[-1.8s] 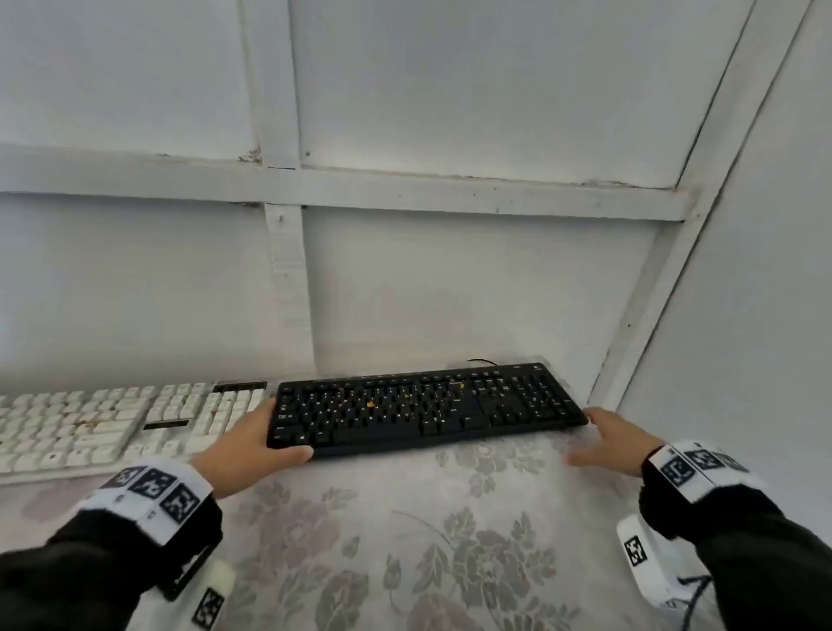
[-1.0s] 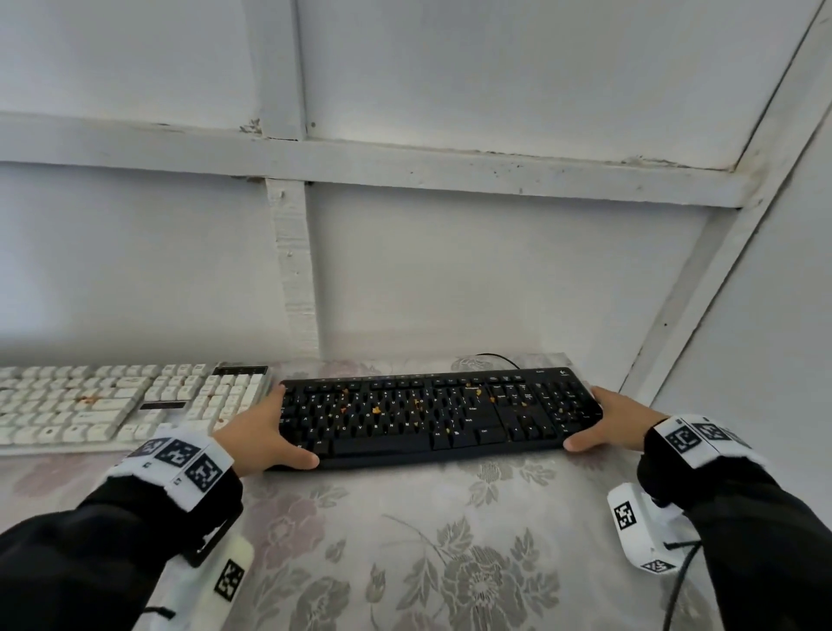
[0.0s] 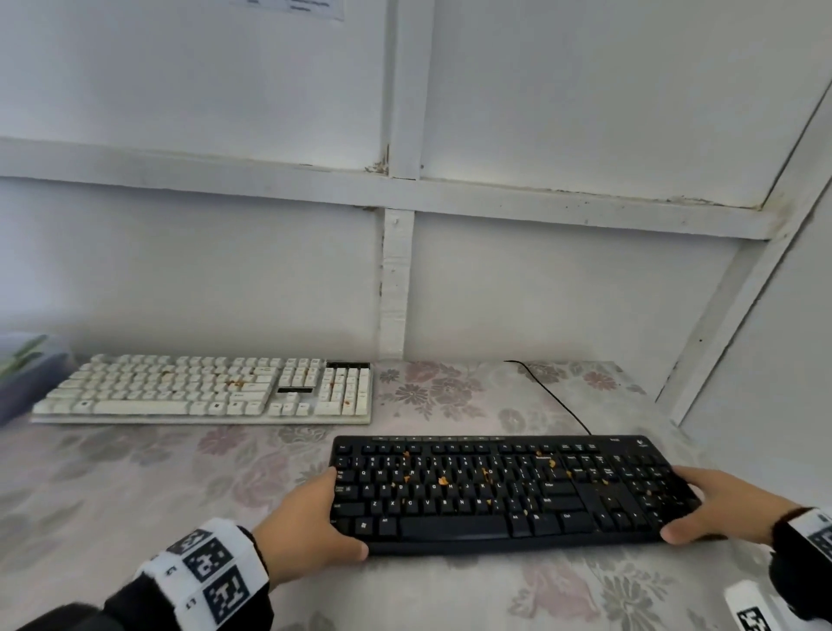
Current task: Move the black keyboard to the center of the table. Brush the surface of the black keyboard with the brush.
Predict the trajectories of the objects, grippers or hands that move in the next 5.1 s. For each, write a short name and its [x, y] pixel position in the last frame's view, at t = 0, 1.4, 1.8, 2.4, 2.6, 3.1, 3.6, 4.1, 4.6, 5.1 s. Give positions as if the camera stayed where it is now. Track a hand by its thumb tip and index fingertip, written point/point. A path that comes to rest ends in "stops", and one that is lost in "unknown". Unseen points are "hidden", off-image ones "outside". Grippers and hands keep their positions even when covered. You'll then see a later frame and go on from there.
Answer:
black keyboard: [510, 490] [314, 514] [307, 516] stops
clear plastic container: [23, 375] [23, 375] [23, 375] [23, 375] [23, 375] [33, 391] outside outside outside outside
green brush with yellow bristles: [18, 360] [18, 360] [18, 360] [18, 360] [18, 360] outside outside outside outside outside
left hand: [370, 558]/[369, 486] [89, 603]/[113, 510] [89, 590]/[108, 508] outside outside outside outside outside outside outside
right hand: [676, 550]/[646, 491] [461, 568]/[498, 488] [422, 567]/[470, 495] outside/[39, 379] outside outside/[21, 371] outside outside outside outside

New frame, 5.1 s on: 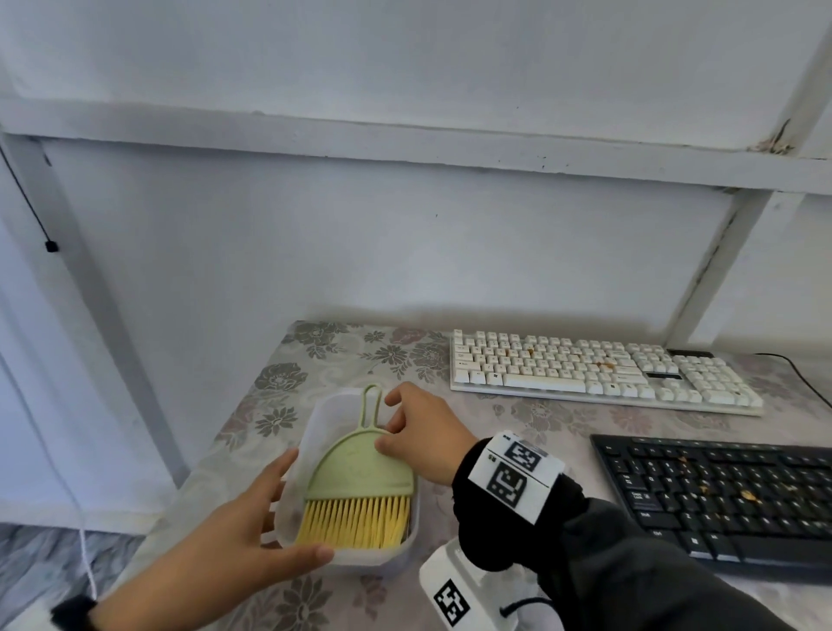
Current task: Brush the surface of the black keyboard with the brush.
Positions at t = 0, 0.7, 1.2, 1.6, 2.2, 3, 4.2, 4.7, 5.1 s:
black keyboard: [774, 502] [774, 502] [774, 502] [800, 512] [783, 512] [767, 504] [740, 500] [764, 501] [764, 501]
clear plastic container: [354, 481] [307, 427] [307, 427] [307, 427] [307, 427] hidden hidden hidden hidden
green brush with yellow bristles: [360, 481] [651, 426] outside outside outside outside outside outside outside
left hand: [336, 573]/[313, 439] [599, 523]/[537, 393] outside/[642, 431] [823, 606]/[646, 452] [724, 599]/[644, 451] [710, 593]/[618, 458] [639, 577]/[605, 435] [688, 596]/[632, 437] [693, 591]/[623, 432]
right hand: [374, 436]/[382, 397] [674, 418]/[684, 395] outside outside outside outside outside outside outside

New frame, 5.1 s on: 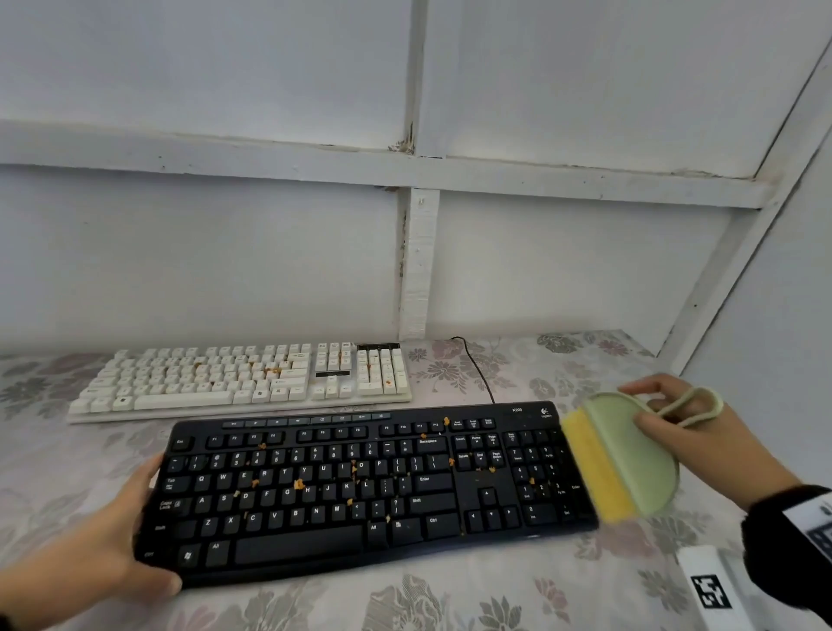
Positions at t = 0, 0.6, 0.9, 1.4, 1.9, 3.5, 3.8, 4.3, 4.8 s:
green brush with yellow bristles: [621, 457] [596, 411] [585, 438] [580, 421] [588, 425] [586, 486] [569, 457] [546, 425] [554, 424]
left hand: [152, 621]/[181, 449] [156, 628]/[184, 453] [161, 615]/[178, 454] [179, 611]/[188, 459] [159, 610]/[186, 457] [144, 489]/[162, 362] [152, 619]/[191, 460] [161, 579]/[173, 455] [178, 602]/[188, 468]
right hand: [632, 418]/[617, 401] [616, 382]/[604, 364] [596, 409]/[585, 391] [594, 394]/[583, 374] [602, 394]/[590, 376] [581, 429]/[568, 423] [577, 417]/[565, 404] [557, 395]/[549, 375] [567, 389]/[558, 375]

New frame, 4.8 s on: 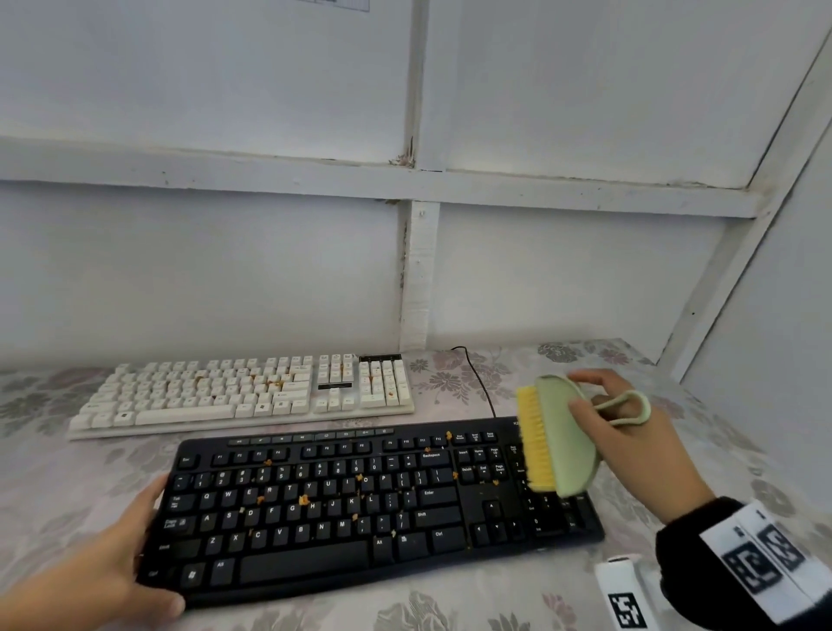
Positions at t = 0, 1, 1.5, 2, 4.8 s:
green brush with yellow bristles: [559, 436] [559, 463] [562, 515] [542, 484] [549, 521]
left hand: [180, 623]/[190, 484] [165, 629]/[184, 471] outside/[197, 483] [218, 621]/[236, 473] outside/[204, 486]
right hand: [571, 400]/[562, 386] [566, 411]/[558, 402] [548, 450]/[541, 453] [541, 435]/[532, 430] [552, 473]/[531, 464]

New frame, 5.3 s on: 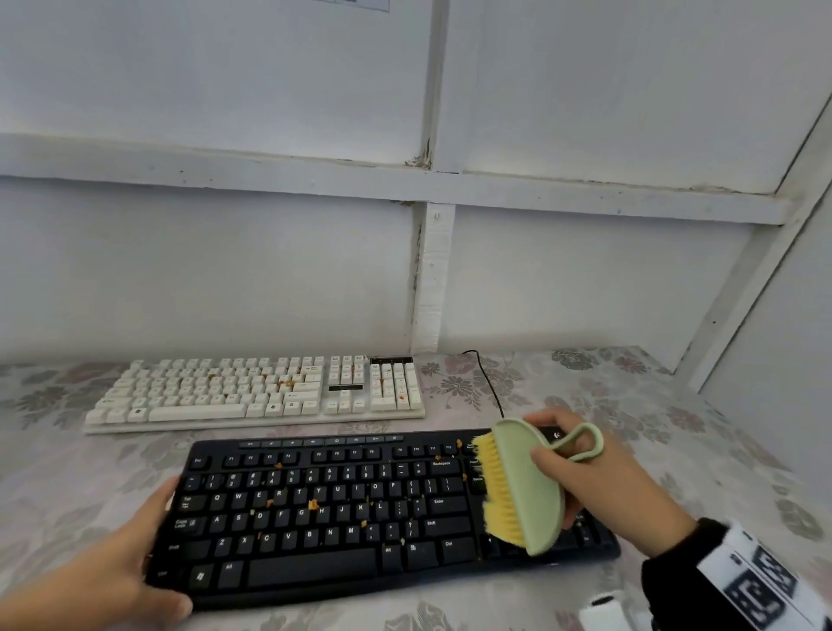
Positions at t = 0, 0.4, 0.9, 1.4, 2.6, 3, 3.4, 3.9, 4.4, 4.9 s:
green brush with yellow bristles: [520, 485] [528, 462] [521, 459] [512, 433] [508, 499] [507, 448] [483, 510] [486, 496] [488, 472] [485, 458]
right hand: [530, 450]/[514, 432] [543, 434]/[531, 410] [537, 429]/[524, 407] [528, 402]/[520, 381] [523, 454]/[508, 439] [530, 414]/[519, 392] [493, 460]/[480, 449] [500, 455]/[485, 440] [501, 434]/[491, 414] [502, 420]/[492, 400]

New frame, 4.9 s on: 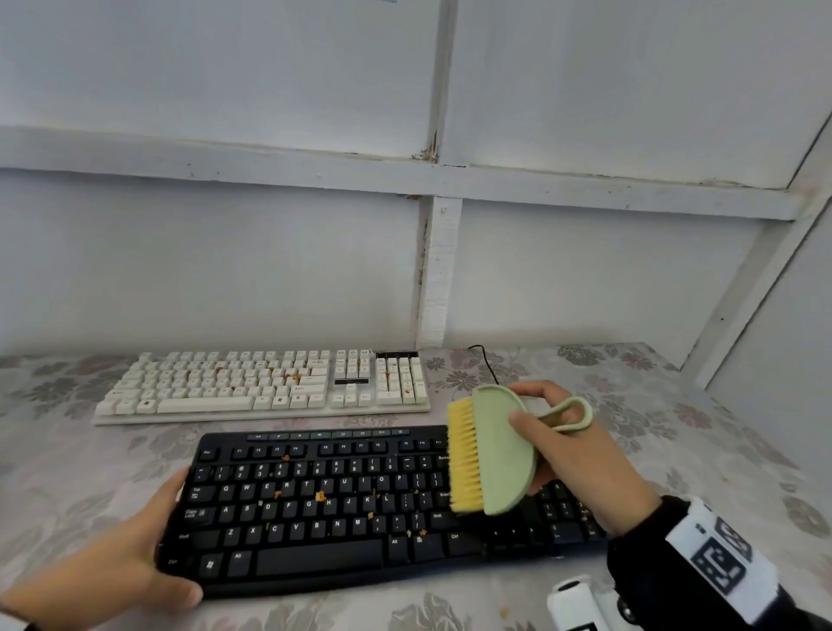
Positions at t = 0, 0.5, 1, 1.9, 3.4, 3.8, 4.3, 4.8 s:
green brush with yellow bristles: [491, 451] [464, 502] [466, 492] [465, 464] [431, 482] [437, 501] [437, 521] [426, 489]
left hand: outside/[212, 470] [184, 616]/[215, 468] [184, 619]/[215, 466] outside/[218, 473] [189, 612]/[217, 463] stops
right hand: [509, 414]/[499, 393] [471, 454]/[459, 439] [474, 445]/[465, 432] [479, 418]/[472, 405] [445, 436]/[437, 423] [447, 440]/[438, 432] [450, 465]/[440, 453] [440, 445]/[433, 437]

